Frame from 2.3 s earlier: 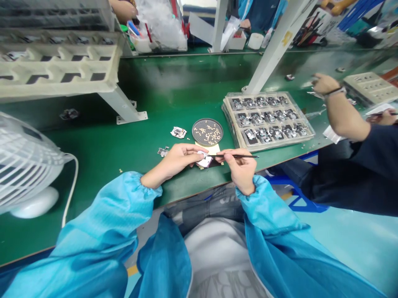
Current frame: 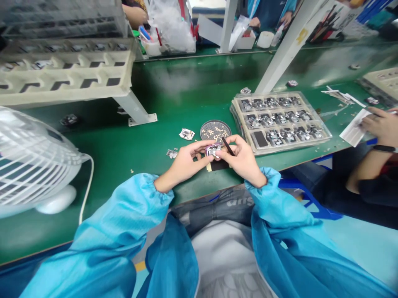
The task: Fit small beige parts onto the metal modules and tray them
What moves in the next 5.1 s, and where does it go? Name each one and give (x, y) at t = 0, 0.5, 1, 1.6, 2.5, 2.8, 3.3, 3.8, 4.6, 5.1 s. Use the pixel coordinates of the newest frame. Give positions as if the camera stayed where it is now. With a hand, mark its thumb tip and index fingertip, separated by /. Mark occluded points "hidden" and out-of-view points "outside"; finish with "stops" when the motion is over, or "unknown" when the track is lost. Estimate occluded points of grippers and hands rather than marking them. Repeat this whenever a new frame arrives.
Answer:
black tweezers: (228, 147) (230, 144) (228, 145) (228, 145) (228, 145) (228, 147) (228, 147) (228, 145) (221, 149) (214, 137)
white plastic module housing: (213, 151) (214, 150) (214, 151) (213, 150) (213, 150) (212, 150) (213, 152) (211, 151) (207, 150) (198, 140)
small metal module: (214, 149) (214, 148) (214, 150) (212, 149) (212, 149) (212, 148) (213, 150) (211, 150) (207, 149) (198, 139)
left hand: (216, 158)/(215, 143) (216, 156)/(214, 141) (218, 156)/(217, 144) (217, 155)/(216, 147) (216, 154)/(216, 147) (214, 152)/(214, 147) (217, 155)/(215, 148) (215, 154)/(212, 148) (207, 153)/(210, 149) (197, 143)/(200, 138)
right hand: (215, 154)/(225, 145) (214, 153)/(224, 144) (215, 155)/(218, 147) (213, 155)/(216, 149) (212, 155)/(214, 149) (215, 155)/(215, 147) (213, 155)/(216, 150) (211, 155)/(216, 151) (214, 153)/(211, 150) (205, 140)/(206, 137)

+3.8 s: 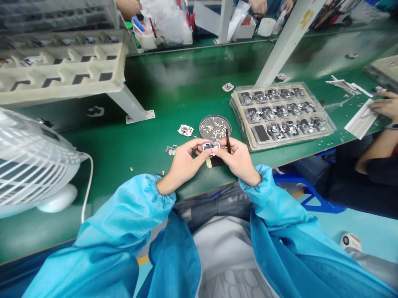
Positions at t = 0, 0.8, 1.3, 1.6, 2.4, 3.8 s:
black tweezers: (228, 141) (221, 144) (214, 132) (211, 137) stops
white plastic module housing: (211, 147) (206, 146) (197, 136) (197, 138) (197, 140) (193, 139)
small metal module: (210, 146) (207, 145) (197, 135) (197, 137) hidden hidden
left hand: (214, 150)/(212, 144) (207, 149)/(210, 145) (196, 139)/(199, 134) (198, 140)/(200, 137) (198, 142)/(201, 137) (199, 140)/(199, 135)
right hand: (210, 151)/(215, 147) (213, 149)/(211, 146) (204, 136)/(205, 133) (203, 139)/(201, 135) (203, 141)/(202, 139) (207, 140)/(206, 136)

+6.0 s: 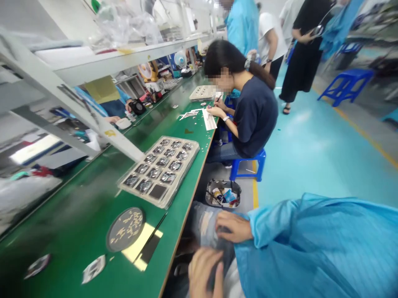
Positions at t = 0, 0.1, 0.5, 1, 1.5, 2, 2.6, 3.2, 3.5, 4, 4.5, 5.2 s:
black smartphone: hidden hidden hidden hidden (278, 239) (211, 222) (218, 223) (213, 225) stops
right hand: (218, 246)/(216, 238) (232, 238)/(225, 228) (259, 247)/(259, 248) (241, 249)/(245, 251) (273, 214)/(287, 227) (226, 231)/(232, 232) (204, 212)/(204, 209) (225, 242)/(214, 215) (220, 234)/(213, 217) (211, 227)/(212, 218) (213, 235)/(210, 218) (213, 235)/(210, 218)

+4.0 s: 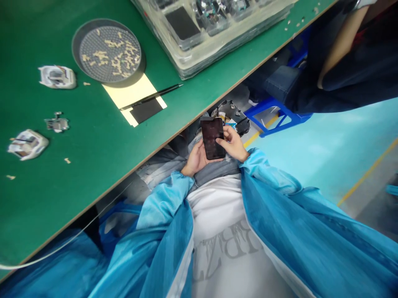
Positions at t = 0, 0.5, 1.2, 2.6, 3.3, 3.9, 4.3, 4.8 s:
left hand: (203, 139)/(215, 136) (202, 139)/(215, 135) (203, 139)/(215, 135) (205, 141)/(216, 137) (211, 149)/(214, 137) (213, 156)/(214, 136) stops
right hand: (215, 139)/(218, 133) (212, 145)/(217, 131) (212, 146)/(217, 131) (215, 140)/(218, 134) (218, 140)/(218, 134) (217, 141)/(217, 134) (222, 126)/(221, 128) (218, 135)/(219, 120)

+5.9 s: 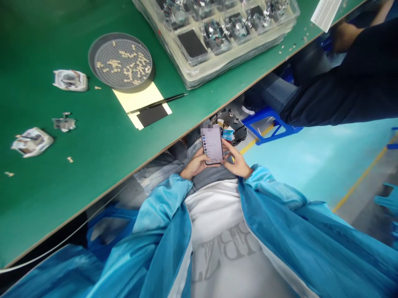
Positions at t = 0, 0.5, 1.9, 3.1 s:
black smartphone: (212, 145) (211, 145) (242, 181) hidden
left hand: (211, 160)/(214, 142) (205, 146)/(215, 144) (226, 183)/(220, 181) (234, 189)/(230, 188)
right hand: (221, 162)/(222, 140) (215, 163)/(222, 138) (247, 196)/(239, 171) (229, 180)/(229, 155)

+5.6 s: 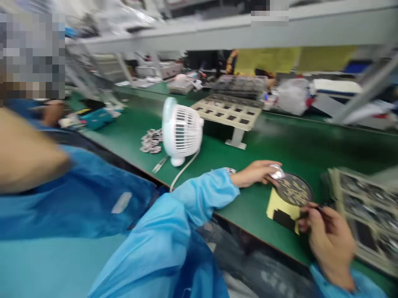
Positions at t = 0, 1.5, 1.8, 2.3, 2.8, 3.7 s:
black tweezers: (314, 211) (326, 214) (318, 212) (321, 213) outside (304, 183)
white plastic module housing: (277, 172) (272, 196) (272, 197) (274, 197) (277, 189) (272, 179)
left hand: (283, 171)/(286, 165) (283, 196)/(284, 195) (281, 196)/(283, 196) (285, 195)/(287, 196) (289, 185)/(287, 183) (285, 183)/(278, 175)
right hand: (309, 210)/(318, 212) (310, 209)/(320, 208) (303, 208)/(312, 206) (306, 208)/(315, 206) outside/(396, 220) (292, 179)/(294, 180)

